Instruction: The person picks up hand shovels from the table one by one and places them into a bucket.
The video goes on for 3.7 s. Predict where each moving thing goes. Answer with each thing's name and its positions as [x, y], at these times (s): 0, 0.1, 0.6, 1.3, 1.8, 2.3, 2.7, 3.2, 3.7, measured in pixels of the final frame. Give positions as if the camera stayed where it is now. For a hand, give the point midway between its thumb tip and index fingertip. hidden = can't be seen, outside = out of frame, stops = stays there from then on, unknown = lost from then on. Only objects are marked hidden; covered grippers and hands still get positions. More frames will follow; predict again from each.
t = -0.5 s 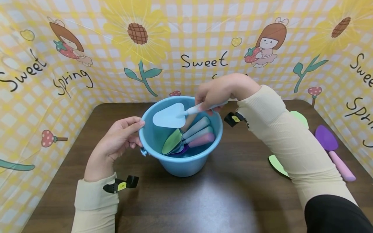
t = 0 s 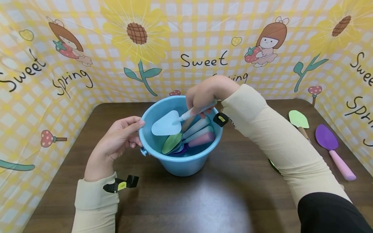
light blue shovel: [181, 118] [181, 120] [180, 127] [180, 132] stops
right hand: [189, 116] [188, 117] [183, 124] [179, 126] [181, 122] [179, 110] [188, 98] [211, 92] [238, 100]

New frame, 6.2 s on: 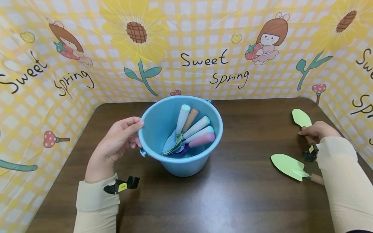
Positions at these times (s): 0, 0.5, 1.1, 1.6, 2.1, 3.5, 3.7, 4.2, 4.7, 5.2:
green shovel with wooden handle: hidden hidden [301, 126] [298, 125] [295, 124] [289, 114] [287, 113] [280, 109] [272, 106] [264, 105]

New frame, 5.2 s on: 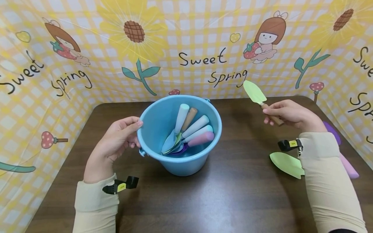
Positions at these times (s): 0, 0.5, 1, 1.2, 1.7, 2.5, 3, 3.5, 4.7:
green shovel with wooden handle: [262, 104] [256, 100] [249, 98] [246, 96] [237, 94] [212, 95] [196, 97] [187, 108] [177, 123]
right hand: [255, 113] [251, 111] [245, 109] [244, 108] [236, 108] [216, 106] [204, 107] [195, 114] [180, 122]

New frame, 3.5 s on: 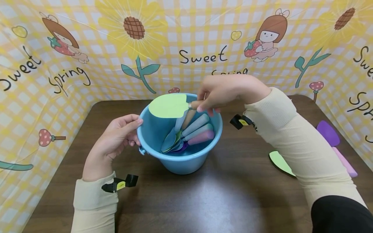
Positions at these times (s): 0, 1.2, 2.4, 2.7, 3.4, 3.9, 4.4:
green shovel with wooden handle: [188, 106] [177, 121] [176, 132] stops
right hand: [196, 112] [180, 121] [175, 127] [176, 123] [199, 101] [248, 104] [279, 120]

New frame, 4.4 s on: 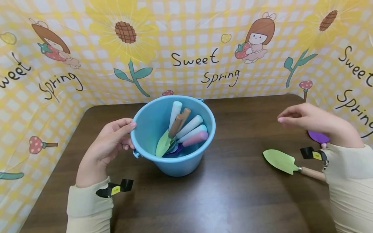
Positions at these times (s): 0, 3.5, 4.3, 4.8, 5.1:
green shovel with wooden handle: [295, 168] [291, 156] [286, 148] [282, 139] [278, 133]
right hand: [271, 119] [291, 164] [283, 156] [279, 148] [275, 142]

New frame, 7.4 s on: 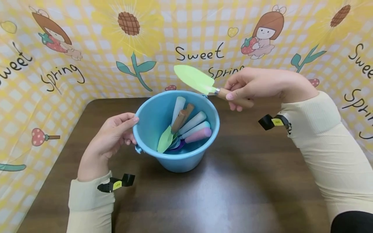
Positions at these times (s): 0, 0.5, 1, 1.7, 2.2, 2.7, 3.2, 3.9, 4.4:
green shovel with wooden handle: [214, 91] [197, 97] [185, 107] [176, 121] [176, 125] [172, 131] stops
right hand: [221, 101] [204, 106] [193, 109] [174, 114] [173, 116] [166, 124] [171, 119] [229, 95] [276, 108]

